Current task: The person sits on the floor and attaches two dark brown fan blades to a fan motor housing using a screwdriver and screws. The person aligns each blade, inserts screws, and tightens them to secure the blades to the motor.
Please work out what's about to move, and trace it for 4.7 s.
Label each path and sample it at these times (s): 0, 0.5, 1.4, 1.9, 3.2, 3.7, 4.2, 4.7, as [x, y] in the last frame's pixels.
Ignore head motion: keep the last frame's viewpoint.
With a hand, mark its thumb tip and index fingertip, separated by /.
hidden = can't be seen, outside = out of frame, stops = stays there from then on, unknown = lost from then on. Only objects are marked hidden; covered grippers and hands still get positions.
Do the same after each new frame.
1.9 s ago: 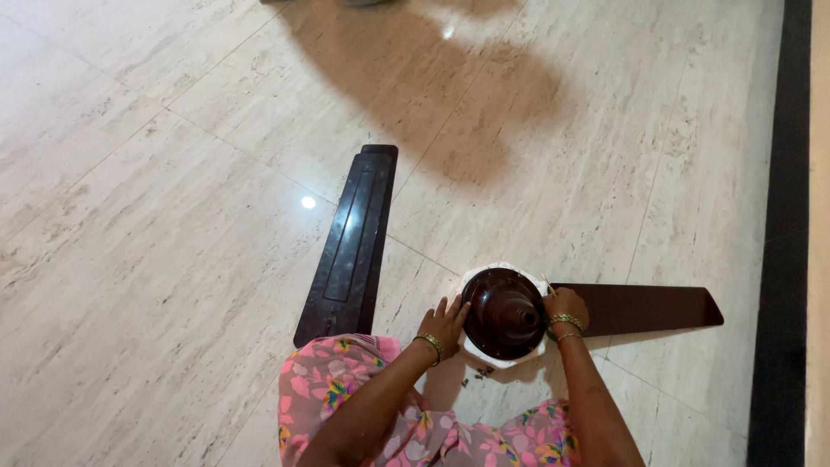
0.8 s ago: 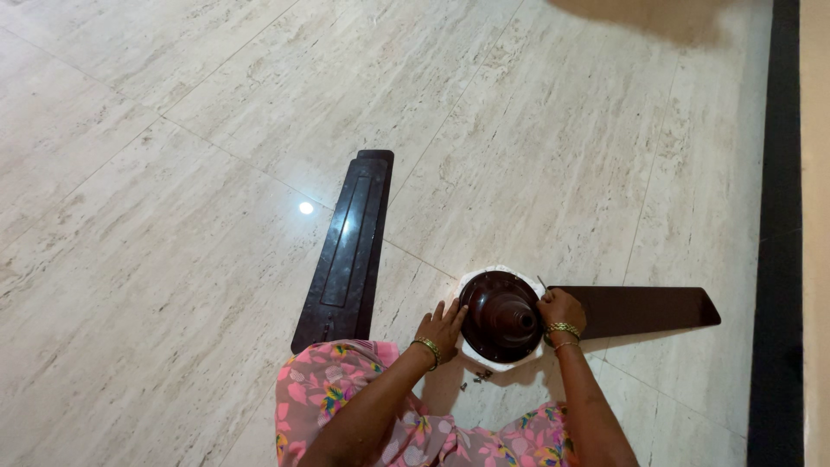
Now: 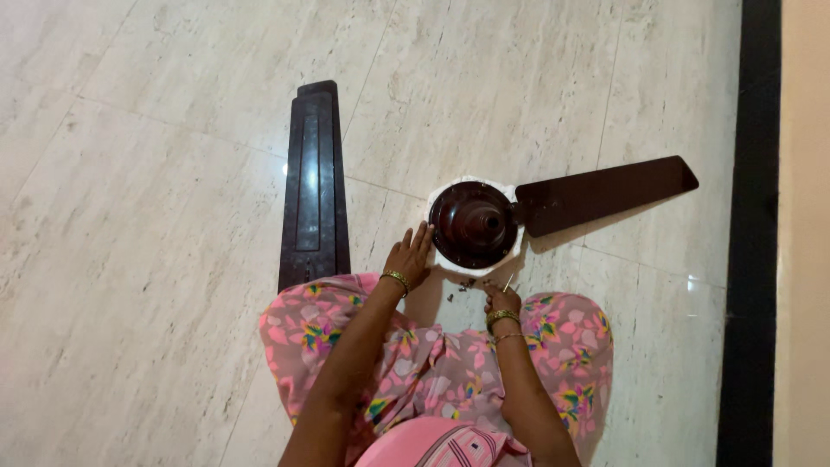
dark brown fan blade: [604, 195] [604, 195] [615, 214] [437, 169] [281, 186] [279, 174] stops
yellow-handled screwdriver: [504, 289] [503, 306] [598, 271] hidden [463, 310] [464, 307] [469, 288] [456, 312]
left hand: [428, 270]/[429, 226] [424, 285]/[412, 243] [428, 278]/[416, 255] [386, 274]/[383, 253] [253, 282]/[249, 279] [272, 288]/[255, 269] [276, 275]/[265, 251] [283, 270]/[275, 245]
right hand: [484, 281]/[488, 278] [504, 270]/[504, 271] [586, 245]/[585, 249] [431, 260]/[425, 246] [455, 314]/[447, 293] [456, 303]/[448, 280] [460, 288]/[458, 269] [445, 304]/[438, 282]

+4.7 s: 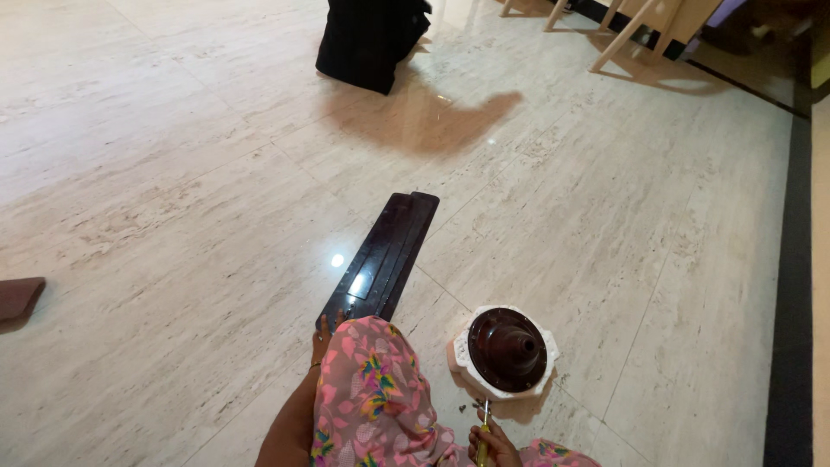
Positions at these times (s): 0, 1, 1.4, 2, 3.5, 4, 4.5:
yellow-handled screwdriver: [484, 435] [521, 419] [561, 403] [551, 391] [541, 399] [546, 391] [549, 398]
left hand: [344, 335]/[349, 313] [437, 298]/[433, 284] [463, 354]/[461, 336] [454, 392]/[465, 354] [453, 383]/[471, 361] stops
right hand: [477, 422]/[475, 400] [513, 414]/[510, 406] [551, 398]/[552, 389] [542, 395]/[545, 383] [545, 397]/[541, 408] [554, 400]/[560, 401] [556, 394]/[552, 405]

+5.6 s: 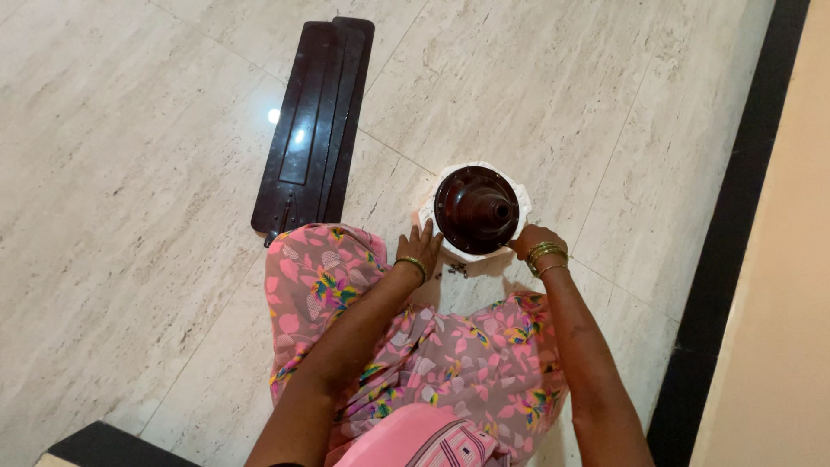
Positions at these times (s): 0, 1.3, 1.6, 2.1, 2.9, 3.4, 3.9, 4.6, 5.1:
yellow-handled screwdriver: [510, 245] [510, 255] [510, 240] [510, 253] [510, 257] [517, 256] [546, 293] [529, 261] [533, 261]
left hand: [430, 256]/[440, 233] [434, 257]/[441, 237] [431, 258]/[442, 238] [435, 257]/[442, 237] [434, 256]/[442, 235] [432, 258]/[446, 231] [340, 170]/[320, 147] [308, 217]/[259, 173] [295, 156]/[284, 156]
right hand: [513, 250]/[520, 245] [511, 254]/[528, 265] [516, 252]/[524, 258] [523, 255]/[523, 259] [509, 256]/[512, 267] [516, 262]/[527, 266] [537, 294]/[544, 293] [525, 265]/[532, 261] [527, 270]/[539, 267]

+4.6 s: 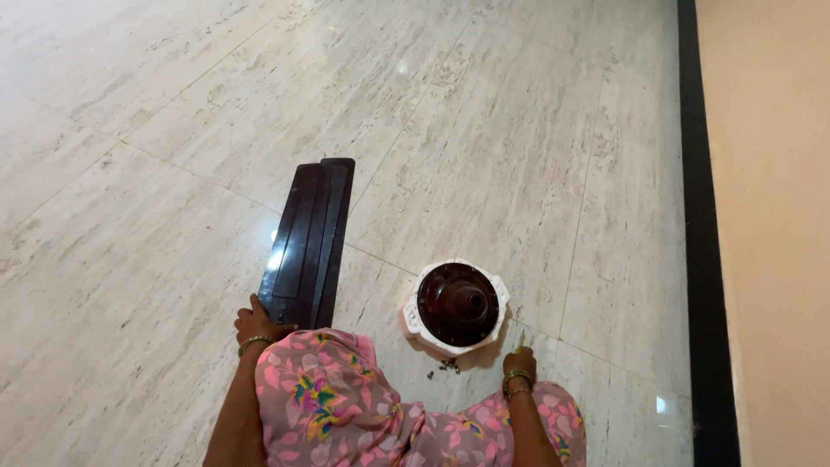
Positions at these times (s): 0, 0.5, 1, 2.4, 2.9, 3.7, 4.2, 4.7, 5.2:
dark brown fan blade: [293, 240] [298, 242] [274, 140] [242, 275] [257, 285] [248, 277] [258, 272] [265, 269] [267, 243]
brown fan motor housing on white foam base: [456, 305] [456, 305] [456, 305] [451, 300] [460, 285] [463, 272] [463, 275] [463, 284] [459, 287]
left hand: [297, 330]/[250, 295] [282, 276]/[272, 277] [327, 248]/[323, 233] [328, 293]/[322, 288] [321, 293]/[318, 291] [313, 286]/[315, 282] [305, 286]/[311, 284] [308, 282]/[311, 284] [311, 275]/[315, 272]
right hand: [514, 348]/[521, 343] [518, 352]/[529, 348] [496, 345]/[508, 336] [410, 333]/[411, 334] [409, 300]/[411, 302] [490, 317]/[515, 291] [494, 313]/[505, 284] [481, 332]/[506, 307] [472, 332]/[489, 312]

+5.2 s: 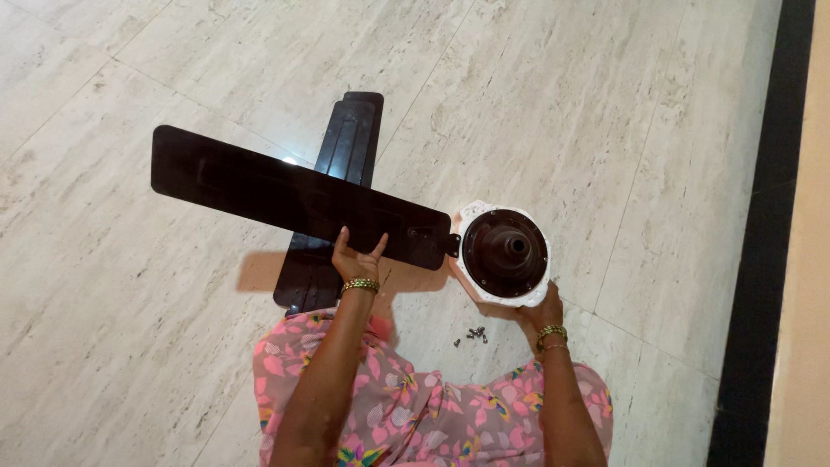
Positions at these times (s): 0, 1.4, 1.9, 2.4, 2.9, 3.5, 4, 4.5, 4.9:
dark brown fan blade: [302, 200] [316, 250] [313, 252] [315, 256] stops
small metal screw: hidden hidden hidden hidden hidden hidden [490, 328] [495, 325] [474, 261]
left hand: [344, 230]/[347, 227] [336, 257]/[336, 254] stops
right hand: [513, 302]/[533, 282] [516, 310]/[540, 290] [510, 317]/[526, 300] [505, 317]/[516, 303] [506, 317]/[513, 304] [504, 316]/[510, 306] [496, 327]/[497, 324] [490, 327]/[490, 320] [477, 266]/[477, 256]

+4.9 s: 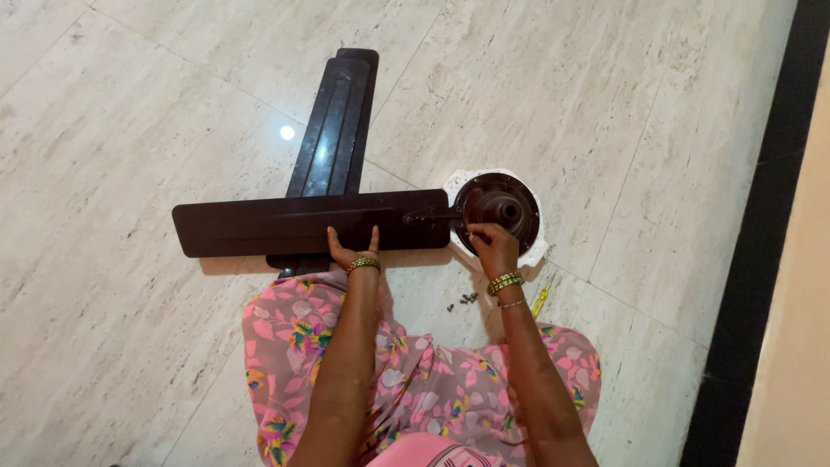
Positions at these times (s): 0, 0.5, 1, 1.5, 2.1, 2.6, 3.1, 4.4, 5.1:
right hand: [471, 236]/[472, 226] [468, 209]/[464, 209] [463, 206]/[462, 209] [466, 205]/[458, 199] [466, 209]/[461, 209] [463, 201]/[469, 209] [465, 204]/[463, 209] [460, 191]/[461, 201] [458, 192]/[460, 196]

